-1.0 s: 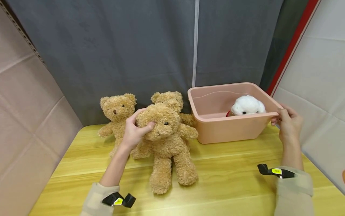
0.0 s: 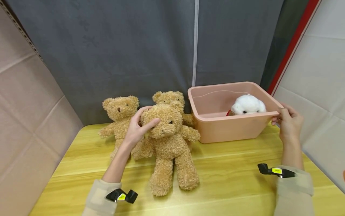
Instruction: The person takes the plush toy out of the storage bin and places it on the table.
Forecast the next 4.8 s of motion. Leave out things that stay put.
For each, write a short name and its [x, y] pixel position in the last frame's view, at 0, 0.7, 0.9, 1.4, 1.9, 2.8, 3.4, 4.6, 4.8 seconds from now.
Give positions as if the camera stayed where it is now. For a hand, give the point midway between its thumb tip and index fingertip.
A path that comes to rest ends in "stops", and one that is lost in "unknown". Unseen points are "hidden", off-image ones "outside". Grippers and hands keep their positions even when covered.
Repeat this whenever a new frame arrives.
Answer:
left hand: [154, 113] [155, 114] [156, 113] [155, 110] [157, 103] [183, 97] [212, 97] [242, 97] [246, 95]

